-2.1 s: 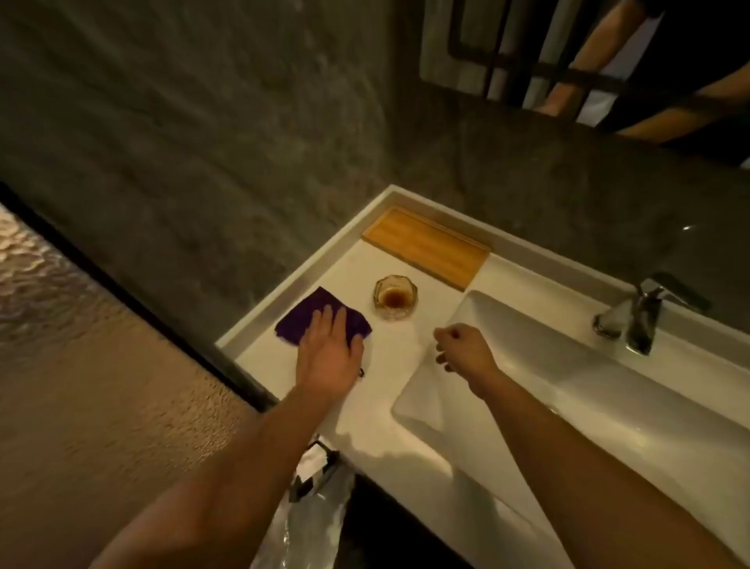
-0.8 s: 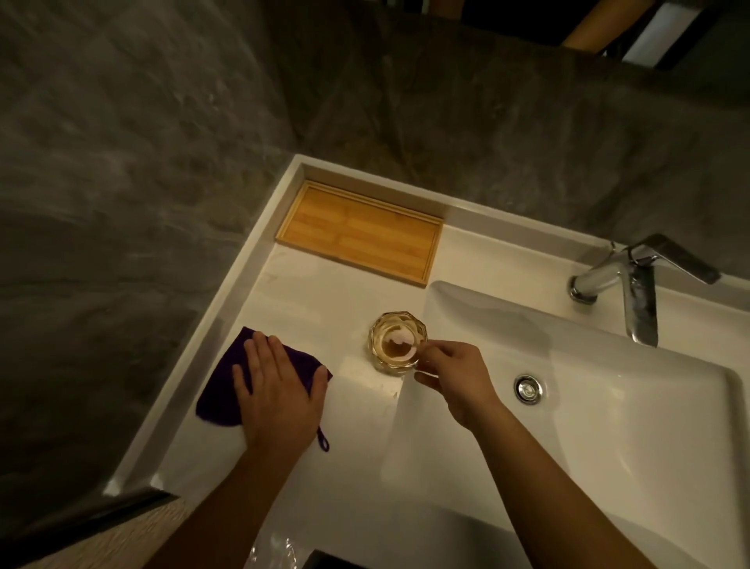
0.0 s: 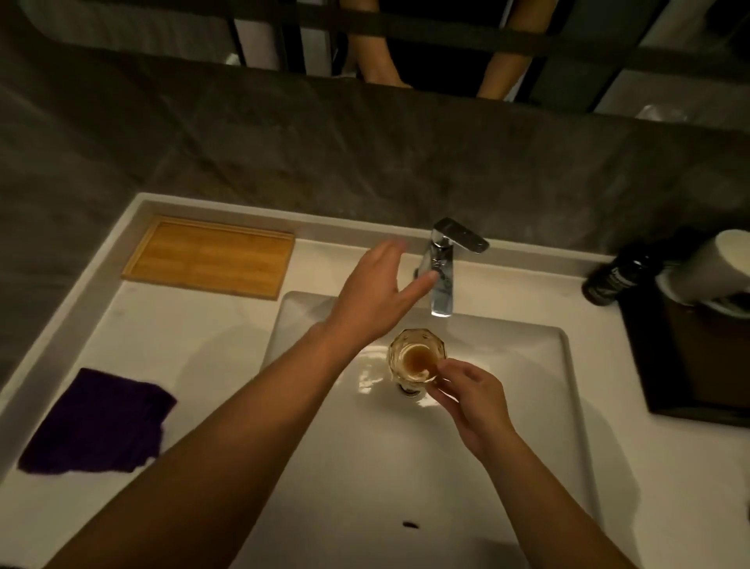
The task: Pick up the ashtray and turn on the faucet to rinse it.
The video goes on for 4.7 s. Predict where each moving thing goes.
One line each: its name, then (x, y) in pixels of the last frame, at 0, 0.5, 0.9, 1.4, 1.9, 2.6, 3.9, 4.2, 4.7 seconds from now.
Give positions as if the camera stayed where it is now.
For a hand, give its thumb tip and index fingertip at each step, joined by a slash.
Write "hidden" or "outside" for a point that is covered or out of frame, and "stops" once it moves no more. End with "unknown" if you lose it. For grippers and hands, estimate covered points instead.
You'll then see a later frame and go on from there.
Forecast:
faceted glass ashtray: (416, 358) (442, 336) (437, 338) (431, 348) (433, 355) (435, 351) (438, 345) (433, 355) (430, 362)
left hand: (434, 270)/(407, 235) (487, 246)/(454, 211) (479, 228)/(459, 220) (405, 339)/(414, 337) (404, 347)/(407, 343) (407, 344)/(409, 342) (424, 315)/(436, 331) (423, 322)/(436, 340) (420, 330)/(433, 343)
right hand: (440, 367)/(437, 367) (457, 345)/(455, 346) (453, 349)/(451, 350) (451, 357)/(445, 360) (455, 357)/(449, 361) (455, 352)/(449, 359) (461, 310)/(432, 316) (456, 318)/(430, 328) (445, 321)/(424, 335)

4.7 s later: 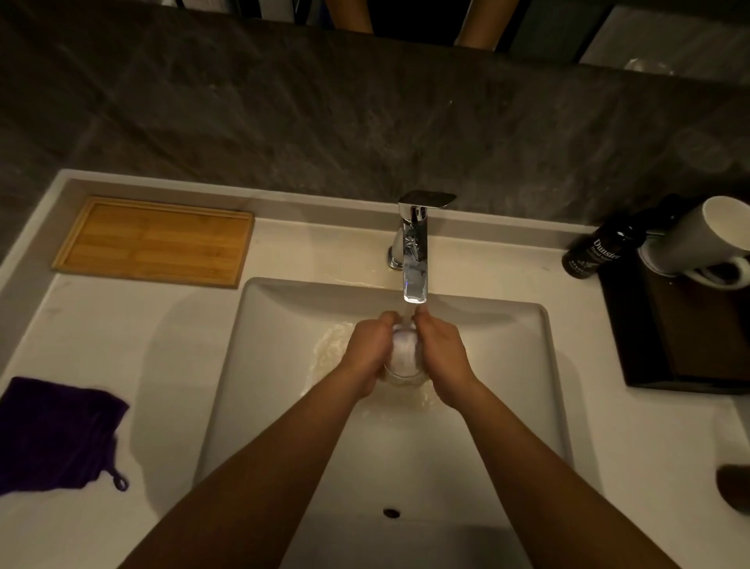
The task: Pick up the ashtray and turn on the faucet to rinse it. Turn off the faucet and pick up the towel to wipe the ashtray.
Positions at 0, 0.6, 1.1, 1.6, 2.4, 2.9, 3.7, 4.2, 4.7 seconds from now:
faceted glass ashtray: (404, 352) (404, 344) (402, 331) (403, 334) (403, 339) (398, 332) (395, 333) (384, 335) (380, 362)
left hand: (394, 315)/(409, 328) (389, 308)/(405, 322) (391, 307)/(405, 319) (388, 310)/(407, 320) (389, 308)/(405, 318) (381, 314)/(403, 321) (370, 309)/(396, 319) (363, 308)/(389, 318) (371, 323)/(368, 347)
right hand: (420, 305)/(398, 321) (419, 310)/(399, 317) (417, 311)/(398, 313) (429, 310)/(405, 316) (424, 307)/(403, 312) (421, 317)/(408, 313) (450, 310)/(449, 285) (437, 261)/(442, 220) (415, 339)/(411, 366)

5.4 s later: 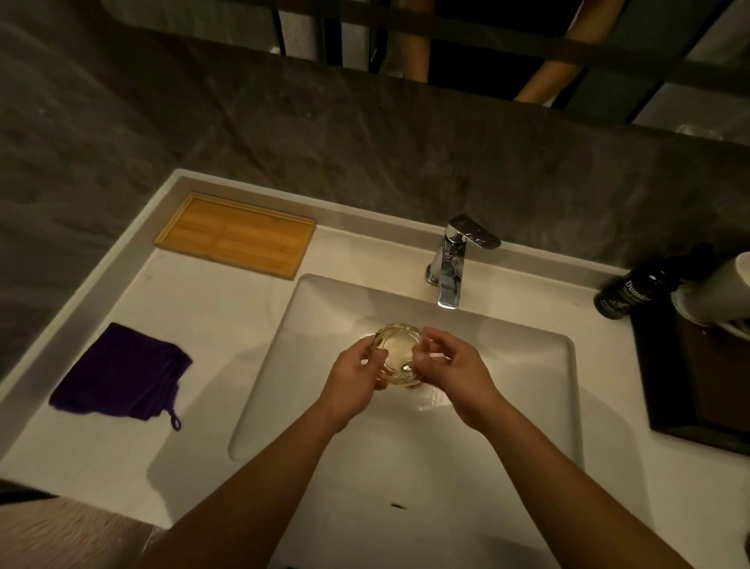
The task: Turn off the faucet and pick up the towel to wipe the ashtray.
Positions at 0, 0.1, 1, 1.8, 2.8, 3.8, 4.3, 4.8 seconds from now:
faceted glass ashtray: (398, 353) (400, 350) (377, 360) (244, 358) (195, 352) (197, 362) (183, 338) (159, 341)
purple towel: (124, 374) (124, 374) (124, 374) (145, 370) (172, 334) (188, 340) (181, 315) (168, 304)
left hand: (381, 348)/(384, 338) (382, 352)/(389, 332) (354, 359)/(365, 358) (105, 360)/(96, 358) (161, 360)/(185, 356) (175, 321)/(194, 313) (115, 315)/(177, 308) (140, 314)/(194, 304)
right hand: (415, 358)/(417, 333) (416, 365)/(416, 328) (396, 358)/(389, 348) (263, 358)/(262, 355) (200, 345)/(199, 347) (168, 392)/(163, 335) (161, 354)/(186, 333) (138, 341)/(156, 326)

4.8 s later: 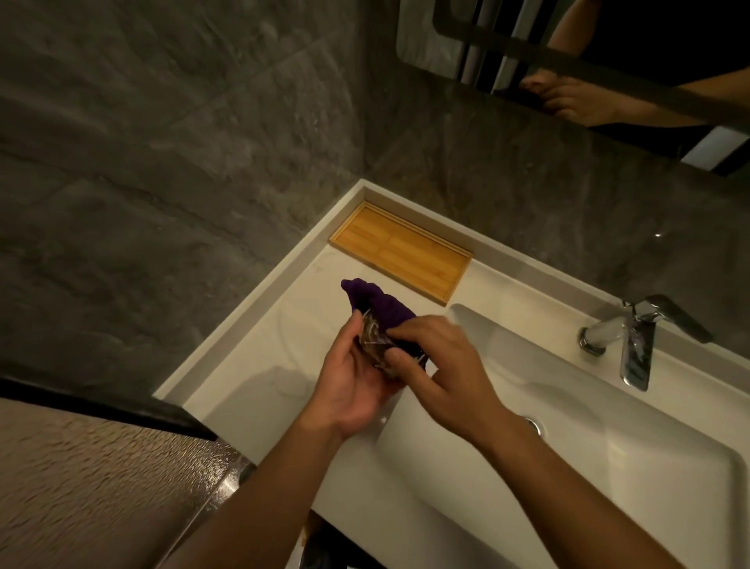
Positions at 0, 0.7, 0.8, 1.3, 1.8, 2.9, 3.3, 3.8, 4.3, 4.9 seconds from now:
faceted glass ashtray: (382, 345) (380, 355) (380, 352) (344, 355) (365, 325) (380, 328) (371, 340) (378, 334) (397, 309) (392, 336)
purple towel: (382, 311) (413, 340) (411, 343) (365, 392) (359, 357) (367, 364) (366, 381) (373, 373) (392, 363) (388, 384)
left hand: (365, 315)/(400, 316) (386, 319)/(416, 340) (379, 318)/(405, 331) (354, 327)/(369, 335) (342, 313)/(362, 310) (357, 302)/(378, 296) (364, 301)/(405, 329) (357, 290)/(413, 316) (384, 293)/(401, 279) (365, 308)/(382, 298)
right hand: (389, 346)/(387, 332) (397, 371)/(401, 368) (395, 366)/(399, 367) (379, 380)/(364, 352) (378, 342)/(357, 344) (392, 347)/(380, 336) (389, 355)/(374, 343) (400, 345)/(380, 340) (414, 320)/(393, 324) (418, 341)/(390, 340)

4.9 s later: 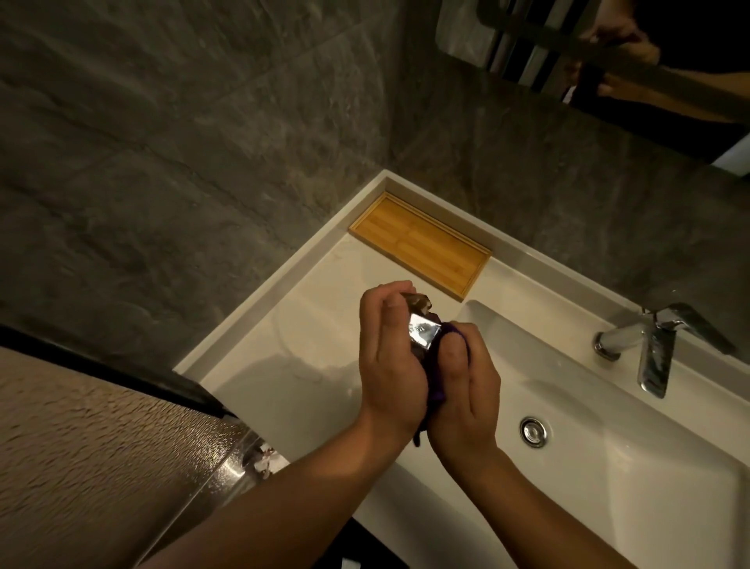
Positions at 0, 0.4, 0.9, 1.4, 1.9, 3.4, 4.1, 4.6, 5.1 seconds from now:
faceted glass ashtray: (421, 325) (425, 323) (396, 359) (401, 319) (410, 301) (412, 314) (404, 311) (396, 310) (388, 313)
purple towel: (435, 368) (442, 361) (431, 350) (437, 321) (424, 345) (429, 352) (422, 351) (415, 349) (409, 350)
left hand: (396, 296)/(412, 287) (421, 303)/(433, 284) (408, 297)/(400, 333) (377, 289)/(401, 301) (402, 289)/(428, 297) (400, 284)/(422, 297) (376, 301)/(407, 311) (373, 298)/(403, 310) (365, 298)/(393, 307)
right hand: (454, 330)/(422, 329) (447, 289)/(422, 319) (441, 293)/(424, 311) (461, 320)/(443, 280) (422, 315)/(421, 268) (447, 295)/(436, 273) (437, 290)/(433, 272) (431, 291)/(427, 277) (421, 293)/(411, 285)

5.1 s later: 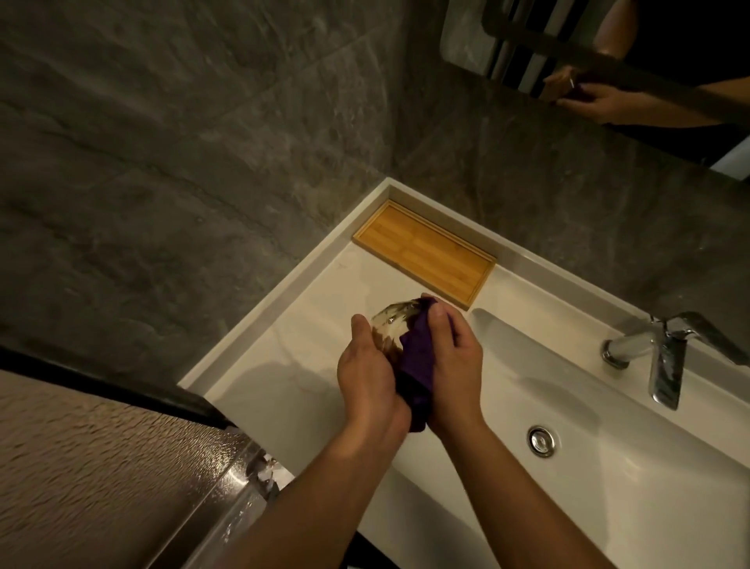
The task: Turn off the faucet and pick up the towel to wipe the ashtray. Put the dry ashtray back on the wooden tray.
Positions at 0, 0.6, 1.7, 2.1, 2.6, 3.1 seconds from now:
faceted glass ashtray: (395, 326) (377, 328) (374, 303) (414, 275) (426, 240) (424, 245)
purple towel: (416, 361) (396, 366) (393, 361) stops
left hand: (373, 311)/(400, 320) (363, 321)/(380, 333) (374, 338)/(370, 328) (377, 303)/(352, 268) (375, 304)/(353, 278) (375, 310)/(353, 281)
right hand: (429, 306)/(418, 297) (414, 317)/(397, 313) (391, 306)/(380, 305) (428, 284)/(428, 282) (443, 244)/(440, 244) (441, 248)/(438, 251)

